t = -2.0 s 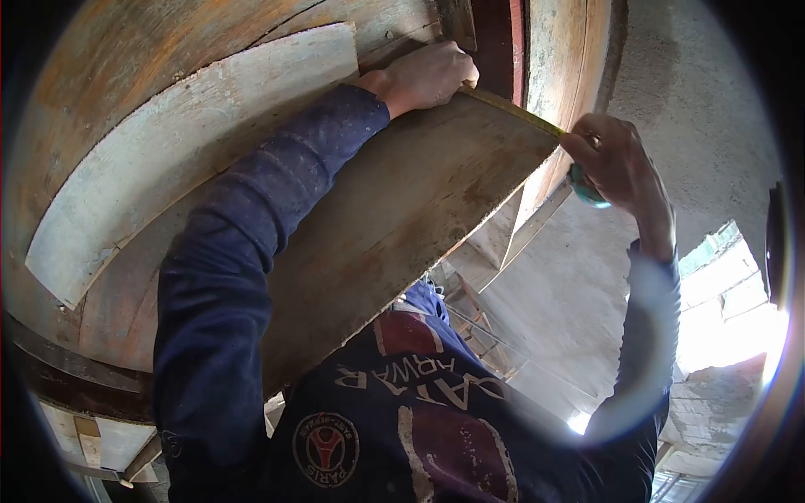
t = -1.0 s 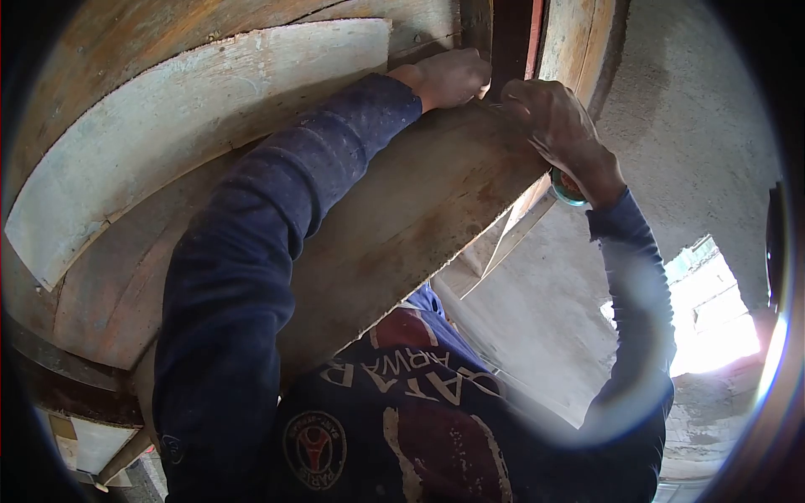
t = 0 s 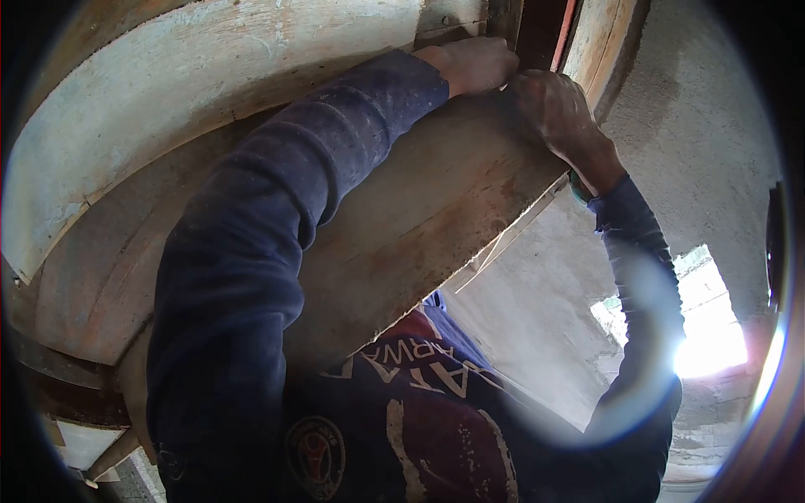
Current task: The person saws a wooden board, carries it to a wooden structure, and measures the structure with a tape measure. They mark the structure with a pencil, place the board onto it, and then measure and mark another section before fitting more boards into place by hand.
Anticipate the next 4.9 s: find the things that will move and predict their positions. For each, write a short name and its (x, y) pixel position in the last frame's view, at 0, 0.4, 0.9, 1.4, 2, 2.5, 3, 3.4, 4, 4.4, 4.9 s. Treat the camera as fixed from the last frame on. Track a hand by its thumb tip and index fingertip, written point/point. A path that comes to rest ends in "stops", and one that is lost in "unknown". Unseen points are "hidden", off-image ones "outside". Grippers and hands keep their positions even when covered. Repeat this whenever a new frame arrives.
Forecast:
green and pink tape measure: (579, 187) (580, 186) (580, 187) (577, 190) (576, 191) (574, 191) (575, 191) (584, 184) (652, 205) outside (190, 458)
wide brown plywood board: (390, 239) (390, 239) (390, 239) (390, 239) (390, 239) (390, 239) (390, 239) (390, 239) (390, 239) (390, 239) (210, 322)
thin metal marking nail: hidden hidden hidden hidden hidden hidden hidden (606, 100) (643, 138) outside (113, 392)
left hand: (497, 80)/(497, 81) (497, 80)/(498, 78) (496, 81)/(497, 77) (497, 83)/(499, 80) (497, 82)/(496, 81) (499, 79)/(500, 81) (499, 79)/(500, 81) (497, 80)/(501, 83) (651, 185)/(682, 169) outside (172, 466)/(158, 444)
right hand: (528, 87)/(524, 82) (522, 89)/(519, 79) (524, 85)/(522, 78) (519, 95)/(510, 89) (524, 91)/(520, 80) (530, 95)/(520, 83) (528, 96)/(519, 83) (610, 119)/(607, 114) (661, 185)/(661, 144) outside (107, 383)/(107, 382)

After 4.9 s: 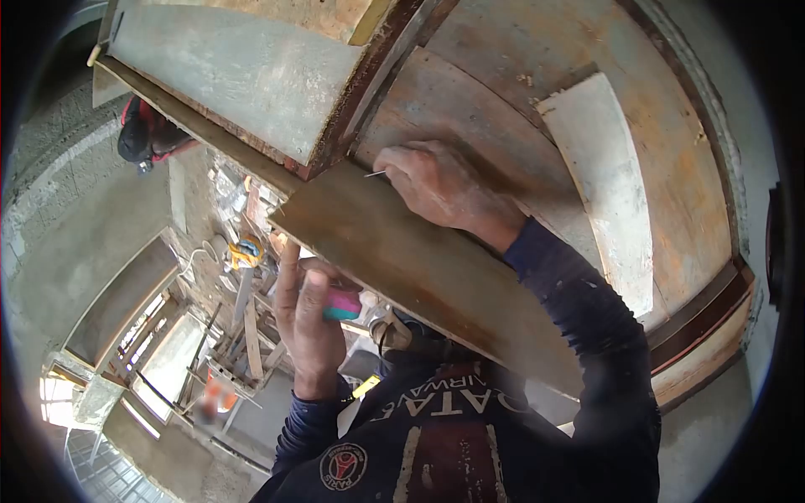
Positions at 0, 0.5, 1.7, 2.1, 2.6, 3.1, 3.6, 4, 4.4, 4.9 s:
green and pink tape measure: (340, 303) (337, 283) (345, 284) stops
wide brown plywood board: (421, 277) (421, 284) (422, 302) (422, 304) (425, 305) (426, 306) (426, 307) (425, 306) (424, 307) (435, 277)
thin metal marking nail: (375, 174) hidden hidden hidden hidden hidden hidden hidden hidden (440, 160)
left hand: (312, 273)/(307, 237) (324, 258)/(325, 230) (318, 264)/(322, 235) (320, 267)/(324, 234) (319, 267)/(324, 232) (320, 267)/(322, 233) (321, 269)/(323, 233) (323, 263)/(326, 233) (325, 259)/(331, 237) (323, 249)/(328, 214)
right hand: (396, 172)/(391, 168) (372, 166)/(366, 162) (400, 170)/(381, 166) (396, 170)/(376, 167) (395, 166)/(376, 166) (396, 169)/(379, 169) (393, 166)/(376, 167) (393, 165)/(376, 166) (392, 166)/(377, 164) (457, 163)/(451, 159)

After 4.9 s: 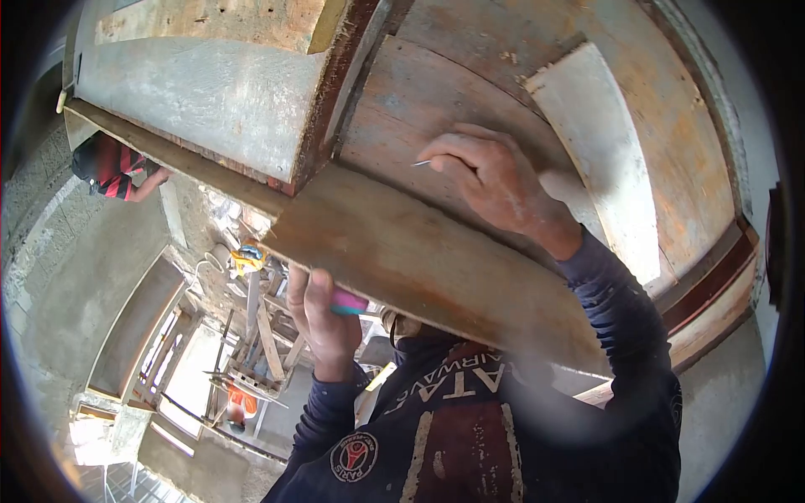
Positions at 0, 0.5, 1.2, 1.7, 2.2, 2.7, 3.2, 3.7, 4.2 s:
green and pink tape measure: (347, 303) (425, 325) hidden hidden hidden hidden hidden hidden hidden
wide brown plywood board: (434, 270) (485, 291) (560, 325) hidden hidden hidden hidden hidden (550, 324)
thin metal marking nail: (421, 162) (582, 276) (648, 340) (628, 330) stops
left hand: (314, 276)/(314, 236) (421, 307)/(424, 291) (560, 383)/(564, 376) unknown
right hand: (440, 164)/(433, 160) (659, 304)/(658, 301) (654, 340)/(654, 341) (634, 336)/(631, 340) stops

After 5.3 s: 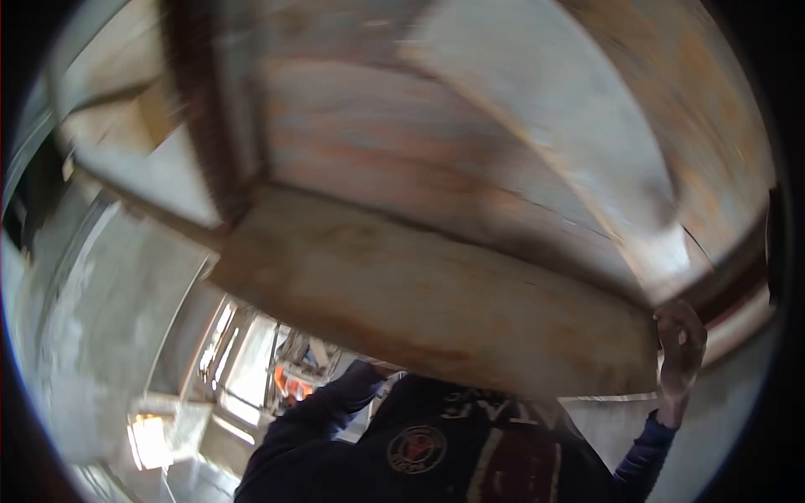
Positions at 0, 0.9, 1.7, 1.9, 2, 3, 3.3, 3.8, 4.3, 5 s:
green and pink tape measure: hidden hidden hidden hidden hidden hidden (319, 314) (420, 361) (403, 354) (403, 365)
wide brown plywood board: (434, 302) (363, 298) (361, 300) (362, 300) (360, 300) (376, 284) (406, 283) (358, 211) stops
narrow whitish plywood strip: (572, 113) (572, 113) (572, 113) (572, 113) (572, 113) (572, 113) (572, 113) (607, 86) (279, 231) (361, 262)
thin metal marking nail: hidden (280, 176) (279, 175) (279, 178) (277, 177) (346, 154) (385, 143) hidden hidden hidden
left hand: (425, 306)/(443, 296) (265, 306)/(292, 268) (266, 307)/(294, 264) (268, 307)/(295, 265) (269, 307)/(297, 265) (279, 285)/(304, 251) (278, 293)/(281, 249) (393, 348)/(402, 337) (380, 351)/(386, 344) (381, 363)/(392, 357)
right hand: (661, 325)/(656, 317) (298, 194)/(300, 195) (302, 198)/(307, 199) (303, 199)/(307, 199) (299, 196)/(304, 197) (318, 195)/(307, 197) (389, 182)/(413, 139) (600, 207)/(667, 151) (413, 394)/(364, 427) (365, 363)/(327, 347)

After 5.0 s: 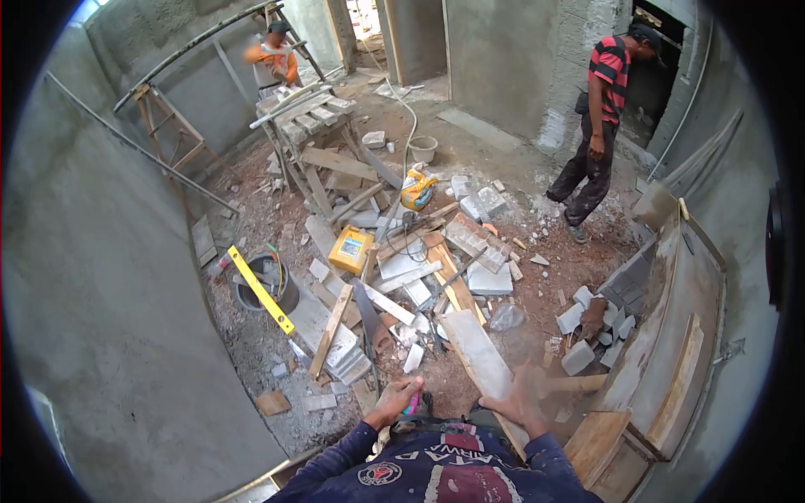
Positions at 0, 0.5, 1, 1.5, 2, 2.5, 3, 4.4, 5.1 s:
green and pink tape measure: (411, 404) (439, 413) (369, 453) (352, 429) (449, 372) (543, 333) (589, 258) (664, 209) (659, 221)
narrow whitish plywood strip: (488, 375) (513, 358) (438, 308) (403, 309) (403, 309) (403, 309) hidden hidden hidden
left hand: (419, 378)/(421, 392) (436, 393)/(445, 399) (353, 437)/(367, 439) (345, 409)/(359, 415) (458, 387)/(465, 356) (544, 347)/(545, 329) (582, 273)/(583, 267) (672, 211)/(671, 207) (673, 215)/(672, 213)
right hand: (483, 403)/(515, 374) (504, 381)/(525, 356) (422, 321)/(437, 304) (410, 393)/(407, 389) (466, 363)/(462, 373) (588, 344)/(587, 350) (642, 300)/(640, 305) (708, 267)/(706, 270) (709, 279)/(708, 283)

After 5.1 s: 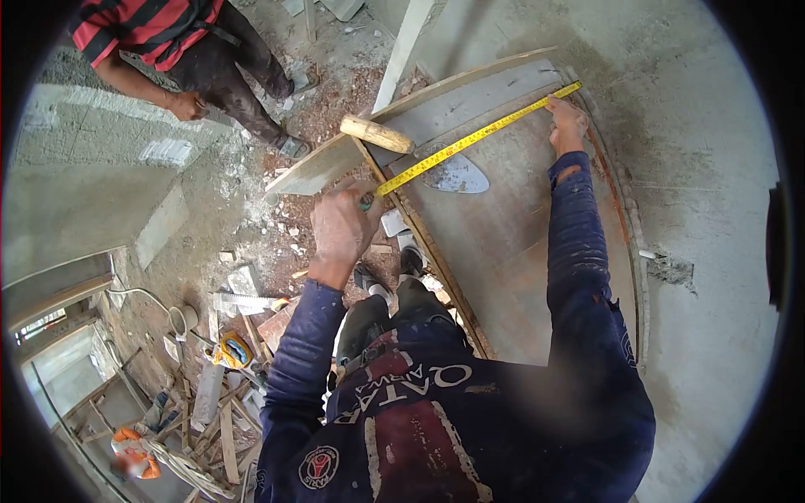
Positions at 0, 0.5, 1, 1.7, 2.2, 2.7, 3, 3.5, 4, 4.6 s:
green and pink tape measure: (366, 201) (362, 205) (359, 207) (351, 201) (293, 305) (286, 330) (304, 353) (312, 356) (309, 332) (306, 324)
left hand: (376, 200)/(370, 189) (373, 201)/(367, 193) (371, 205)/(366, 195) (367, 207)/(362, 198) (312, 299)/(301, 282) (302, 328)/(282, 310) (320, 350)/(302, 345) (327, 351)/(311, 349) (329, 326)/(309, 320) (327, 323)/(307, 318)
right hand: (549, 95)/(552, 98) (551, 95)/(552, 101) (551, 96)/(555, 103) (544, 99)/(544, 105) (490, 235)/(485, 227) (547, 177)/(549, 174) (569, 112)/(567, 112) (560, 99)/(560, 100) (570, 132)/(569, 129) (586, 137)/(588, 137)

